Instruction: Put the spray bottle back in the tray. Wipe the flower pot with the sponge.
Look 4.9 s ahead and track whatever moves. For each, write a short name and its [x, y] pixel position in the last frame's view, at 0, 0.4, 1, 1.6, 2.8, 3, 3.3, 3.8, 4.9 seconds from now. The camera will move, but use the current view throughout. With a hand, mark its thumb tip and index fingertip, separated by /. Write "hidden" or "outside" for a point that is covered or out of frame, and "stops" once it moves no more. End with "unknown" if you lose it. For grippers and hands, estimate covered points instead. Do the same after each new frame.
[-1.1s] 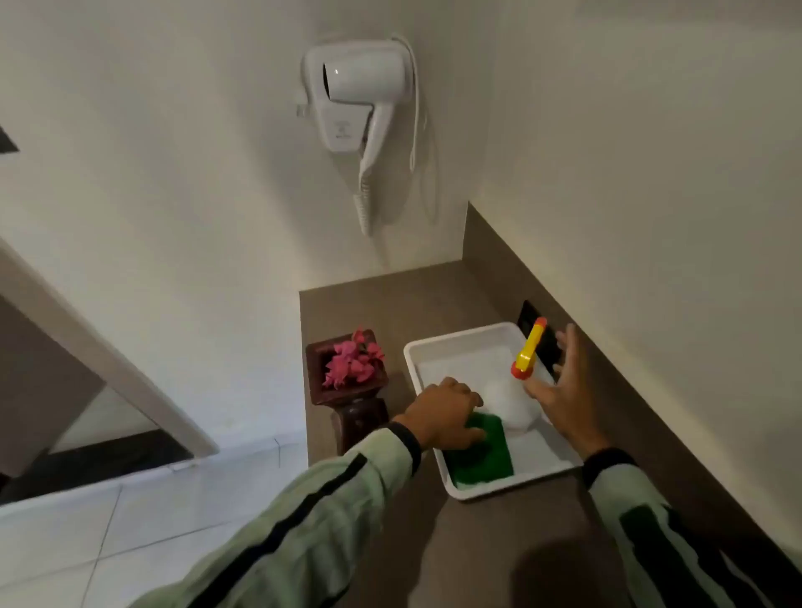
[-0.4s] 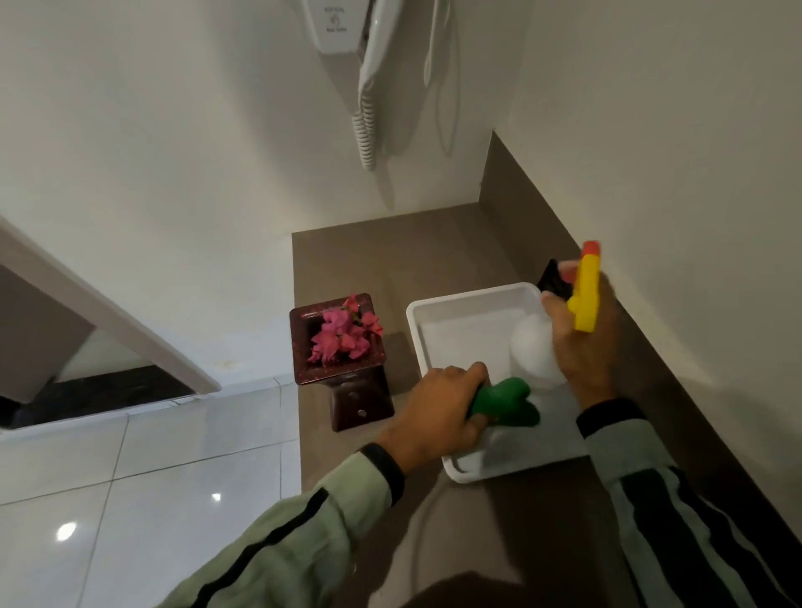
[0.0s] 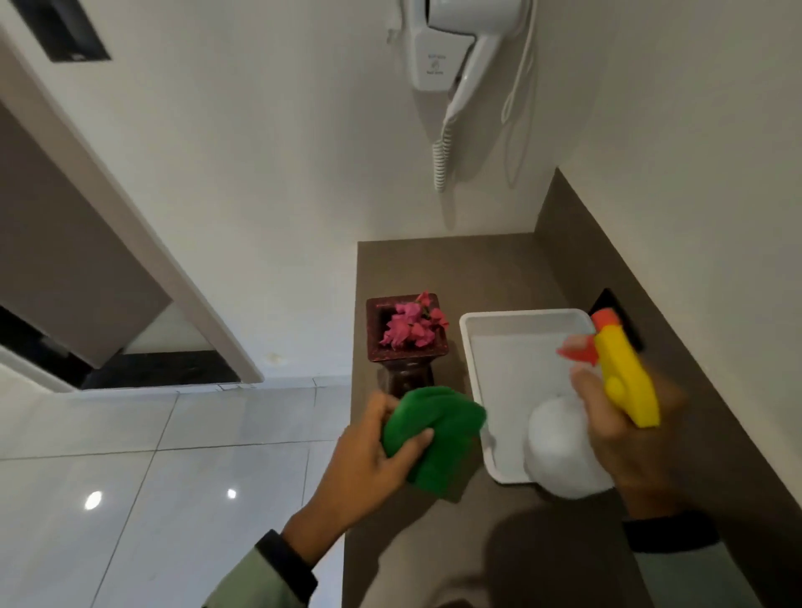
green sponge cloth: [435, 435] [309, 445] [349, 448] [388, 464] [432, 397] [427, 405] [413, 422] [415, 421] [466, 441]
white spray bottle with yellow nozzle: [586, 420] [498, 512] [580, 431] [577, 340] stops
left hand: [429, 431]/[413, 418] [304, 431]/[285, 429] [347, 434]/[328, 425] [385, 452]/[373, 438] [423, 359]/[401, 295] [422, 351]/[400, 293] [425, 350]/[400, 291] [418, 345]/[396, 290] [386, 449]/[378, 433]
right hand: [579, 362]/[575, 337] [457, 444]/[462, 460] [584, 358]/[588, 373] [577, 323]/[588, 315] [409, 413]/[448, 383] [403, 430]/[438, 393] [390, 466]/[404, 411] [426, 413]/[433, 405] [483, 427]/[482, 415]

